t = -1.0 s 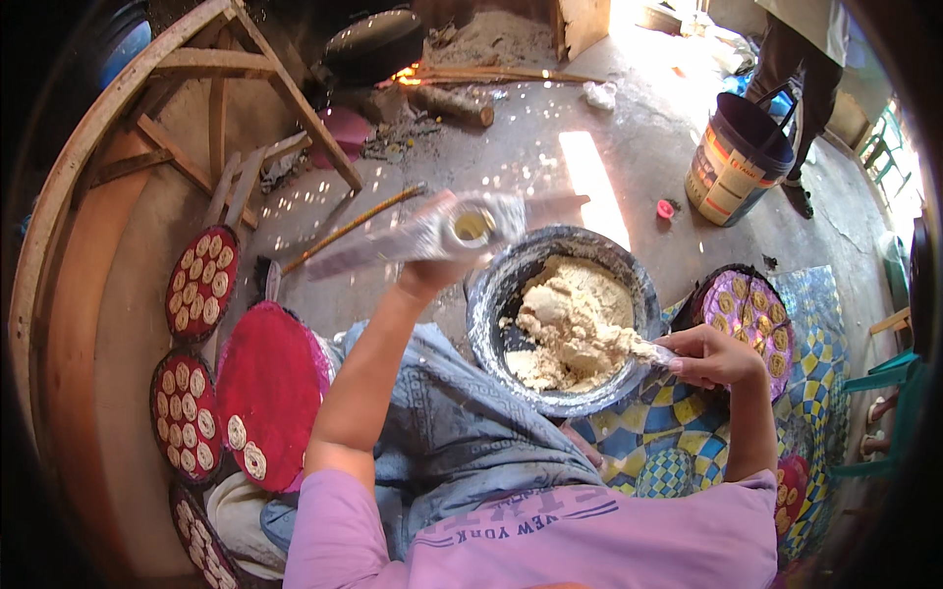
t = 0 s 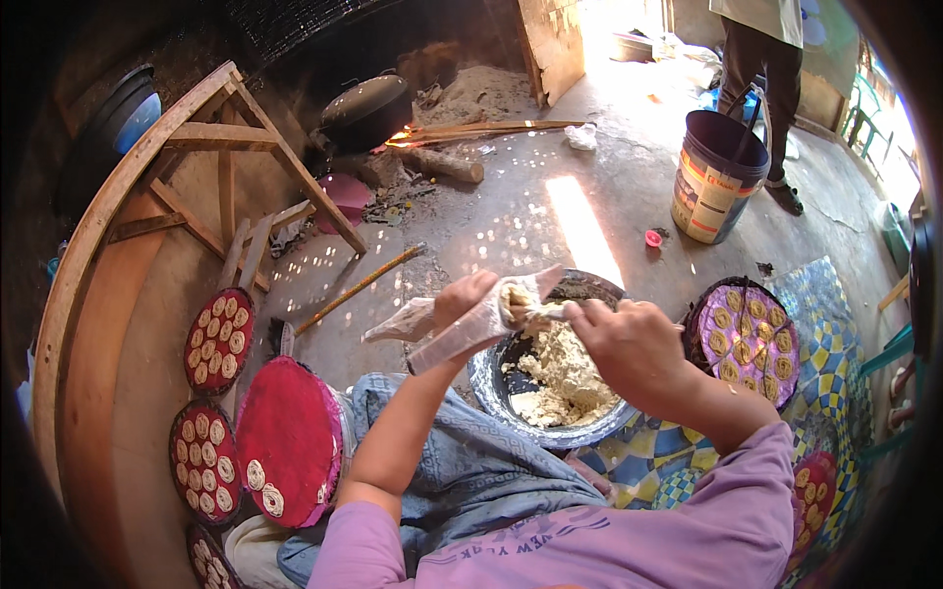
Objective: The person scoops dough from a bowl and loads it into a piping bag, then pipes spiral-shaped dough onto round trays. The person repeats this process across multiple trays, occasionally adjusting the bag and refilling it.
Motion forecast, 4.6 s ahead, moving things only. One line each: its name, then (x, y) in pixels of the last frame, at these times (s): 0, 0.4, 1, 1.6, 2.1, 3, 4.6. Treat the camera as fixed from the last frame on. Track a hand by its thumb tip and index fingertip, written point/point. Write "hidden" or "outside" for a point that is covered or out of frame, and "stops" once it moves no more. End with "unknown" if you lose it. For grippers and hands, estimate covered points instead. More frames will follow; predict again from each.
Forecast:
dough press mold with dark wooden handles and brass cylinder: (504, 306) (470, 294) (316, 307) (322, 490) (347, 537) (228, 421) (187, 468)
pale wooden press plunger: (404, 321) (417, 338) (436, 364) (280, 397) (309, 510) (222, 379) (179, 438)
dough-covered spatula: (548, 311) (540, 289) (504, 384) (451, 503) hidden hidden hidden
left hand: (522, 310)/(493, 293) (491, 295)/(476, 278) (330, 313)/(328, 313) (346, 480)/(323, 467) (386, 523)/(343, 500) (175, 437)/(171, 414) (141, 523)/(134, 502)
right hand: (598, 338)/(576, 311) (598, 328)/(588, 303) (525, 371)/(502, 379) (312, 447)/(287, 385) (342, 491)/(362, 486) (208, 380)/(250, 396) (218, 393)/(225, 404)

